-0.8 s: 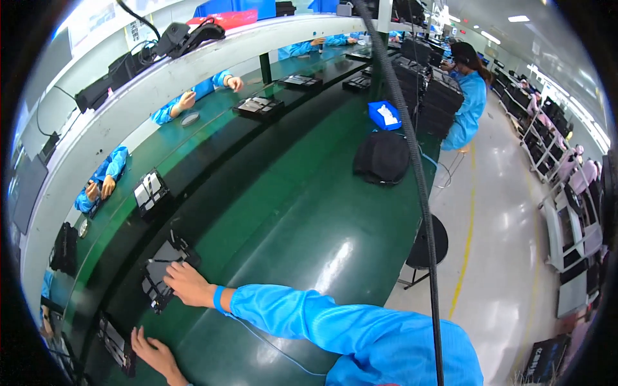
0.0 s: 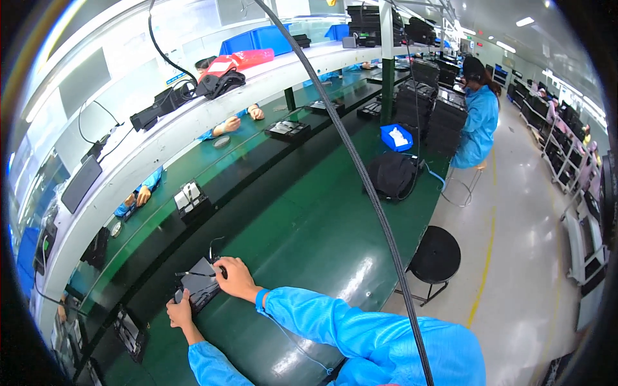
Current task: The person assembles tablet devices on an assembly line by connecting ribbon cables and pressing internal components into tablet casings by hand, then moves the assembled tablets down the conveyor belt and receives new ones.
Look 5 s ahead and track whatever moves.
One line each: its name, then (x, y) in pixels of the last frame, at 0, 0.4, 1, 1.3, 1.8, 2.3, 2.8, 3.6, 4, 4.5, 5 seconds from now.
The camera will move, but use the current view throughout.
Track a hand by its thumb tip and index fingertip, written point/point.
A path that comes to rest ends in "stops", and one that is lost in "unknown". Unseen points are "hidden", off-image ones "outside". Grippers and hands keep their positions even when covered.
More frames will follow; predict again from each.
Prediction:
open tablet assembly with ribbon cables: (200, 284) (205, 277) (258, 327) (260, 334) (266, 332) (264, 324) (280, 337) (273, 347) (281, 347) (269, 350) (270, 346)
left hand: (184, 291)/(169, 302) (185, 288)/(174, 291) (224, 338)/(217, 330) (216, 340)/(214, 340) (218, 335)/(221, 345) (201, 336)/(199, 320) (239, 342)/(218, 317) (244, 353)/(230, 331) (253, 361)/(243, 338) (274, 375)/(274, 370) (294, 378)/(293, 371)
right hand: (213, 274)/(214, 267) (237, 260)/(236, 253) (268, 279)/(262, 265) (261, 282)/(254, 276) (264, 280)/(261, 281) (269, 274)/(279, 274) (278, 303)/(301, 300) (260, 304)/(244, 300) (264, 304)/(255, 302) (286, 333)/(271, 344) (323, 365)/(296, 379)

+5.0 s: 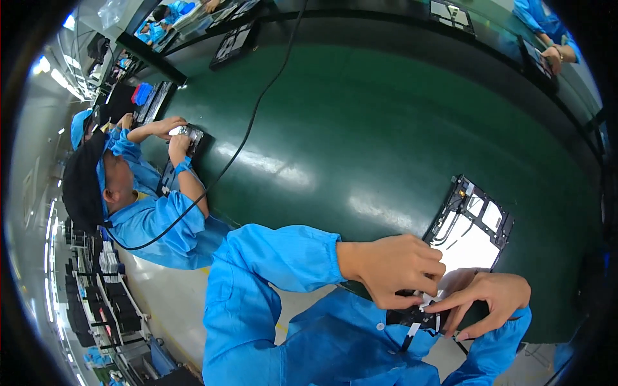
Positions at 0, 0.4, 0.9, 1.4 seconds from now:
open tablet assembly with ribbon cables: (459, 249) (462, 249) (458, 232) (422, 159)
left hand: (416, 297)/(428, 292) (413, 300)/(424, 286) (411, 295)/(425, 271) (442, 220)/(441, 192)
right hand: (457, 337)/(426, 311) (457, 342)/(423, 315) (455, 322)/(427, 286) (455, 238)/(446, 197)

